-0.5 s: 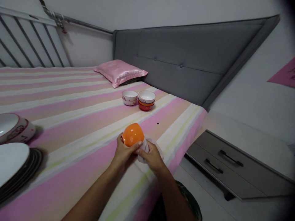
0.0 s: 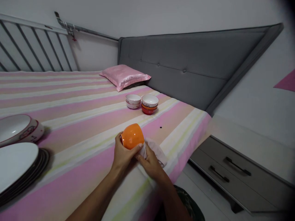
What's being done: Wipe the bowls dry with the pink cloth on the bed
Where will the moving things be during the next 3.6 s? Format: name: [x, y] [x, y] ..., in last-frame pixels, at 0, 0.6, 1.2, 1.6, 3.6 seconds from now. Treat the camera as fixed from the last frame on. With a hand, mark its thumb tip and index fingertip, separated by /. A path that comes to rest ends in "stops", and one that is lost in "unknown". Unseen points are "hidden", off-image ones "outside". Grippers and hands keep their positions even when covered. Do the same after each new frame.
pink cloth: [154, 152] [148, 153] [153, 140] [156, 142] [148, 144]
left hand: [140, 144]/[125, 133] [134, 138]/[123, 135] [134, 138]/[123, 135] [134, 138]/[123, 135] [145, 154]/[130, 133]
right hand: [137, 154]/[137, 137] [154, 147]/[157, 144] [166, 139]/[169, 133] [138, 158]/[140, 152] [148, 134]/[140, 132]

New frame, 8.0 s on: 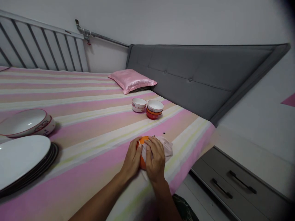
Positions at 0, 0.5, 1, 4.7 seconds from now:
left hand: [141, 144]/[142, 138] [144, 146]/[145, 140] [150, 156]/[149, 142] [147, 152]/[141, 135]
right hand: [150, 147]/[145, 141] [149, 146]/[147, 137] [157, 141]/[152, 136] [155, 144]/[153, 138]

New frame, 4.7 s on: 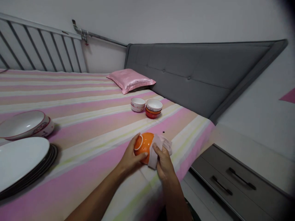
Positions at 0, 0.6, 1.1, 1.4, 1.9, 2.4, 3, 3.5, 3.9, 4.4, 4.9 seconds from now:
orange bowl: [145, 147] [145, 146] [145, 146] [148, 149] [147, 149] [144, 145] [142, 141] stops
left hand: [146, 152]/[140, 134] [148, 153]/[140, 133] [148, 155]/[140, 134] [147, 165]/[145, 137] [145, 164]/[143, 137] [145, 161]/[140, 134] [145, 154]/[135, 133] [144, 156]/[134, 130] [142, 157]/[137, 133] [140, 153]/[136, 134] [140, 156]/[137, 132]
right hand: [154, 143]/[152, 138] [149, 145]/[147, 141] [162, 139]/[151, 137] [162, 140]/[156, 138] [157, 141]/[155, 138] [148, 143]/[147, 142] [141, 146]/[141, 146] unknown

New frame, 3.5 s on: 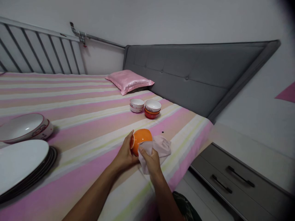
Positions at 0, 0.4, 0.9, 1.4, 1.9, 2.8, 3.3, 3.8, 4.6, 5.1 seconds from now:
orange bowl: [141, 141] [142, 143] [141, 142] [141, 142] [143, 144] [144, 144] [147, 146] [145, 145] [142, 141] [146, 145]
left hand: [143, 157]/[133, 131] [141, 158]/[136, 134] [140, 154]/[135, 135] [139, 156]/[136, 133] [141, 157]/[138, 136] [140, 157]/[139, 136] [141, 161]/[142, 137] [139, 158]/[139, 137] [140, 153]/[134, 136] [140, 155]/[141, 137]

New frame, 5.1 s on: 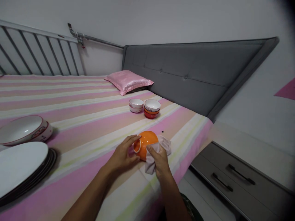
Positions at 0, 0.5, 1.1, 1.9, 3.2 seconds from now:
orange bowl: [146, 145] [144, 143] [145, 144] [141, 139] [142, 140]
left hand: [140, 156]/[141, 137] [138, 152]/[138, 137] [140, 151]/[137, 137] [136, 145]/[132, 136] [138, 149]/[133, 136]
right hand: [148, 144]/[149, 139] [145, 146]/[146, 140] [147, 145]/[149, 140] [139, 149]/[143, 142] [143, 147]/[148, 141]

